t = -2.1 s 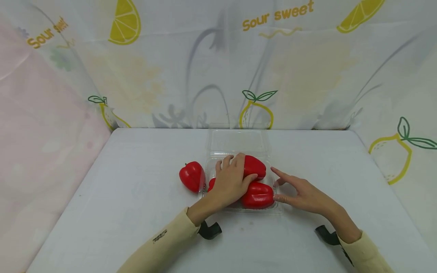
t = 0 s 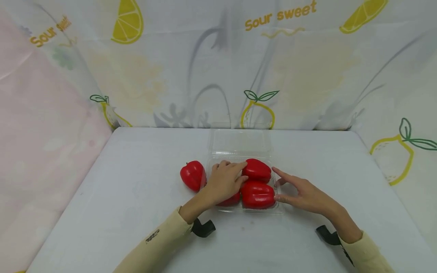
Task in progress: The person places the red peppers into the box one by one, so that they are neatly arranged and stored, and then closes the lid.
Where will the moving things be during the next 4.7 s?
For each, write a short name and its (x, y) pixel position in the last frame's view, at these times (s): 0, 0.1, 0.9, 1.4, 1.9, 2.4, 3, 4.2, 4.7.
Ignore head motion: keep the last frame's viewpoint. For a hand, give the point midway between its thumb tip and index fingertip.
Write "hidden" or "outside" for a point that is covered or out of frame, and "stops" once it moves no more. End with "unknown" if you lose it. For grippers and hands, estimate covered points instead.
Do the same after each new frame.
red bell pepper: (193, 176) (193, 176) (193, 176) (193, 176) (193, 176) (193, 176) (193, 175) (187, 171) (185, 167)
left hand: (243, 173) (243, 172) (232, 171) (221, 170) (208, 174) (198, 178) (191, 176) (185, 171) (183, 167)

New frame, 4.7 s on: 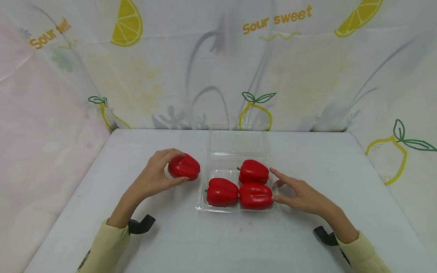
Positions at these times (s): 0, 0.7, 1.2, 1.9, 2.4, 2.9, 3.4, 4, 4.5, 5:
red bell pepper: (184, 167) (193, 160) (205, 160) (221, 163) (224, 165) (223, 166) (224, 167) stops
left hand: (182, 168) (190, 161) (201, 160) (218, 163) (223, 166) (215, 167) stops

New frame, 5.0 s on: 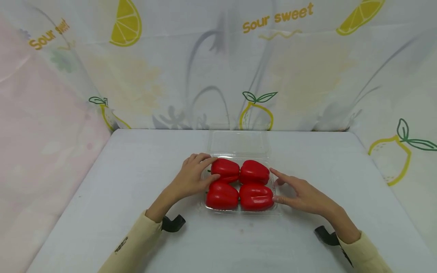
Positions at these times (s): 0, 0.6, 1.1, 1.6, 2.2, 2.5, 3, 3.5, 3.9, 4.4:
left hand: (213, 168) (201, 155) (202, 148) (203, 149) (201, 147) (200, 148) (199, 153) (195, 160) (199, 169) (198, 178)
right hand: (268, 185) (272, 158) (270, 147) (266, 149) (267, 147) (268, 148) (268, 154) (271, 160) (271, 167) (270, 176)

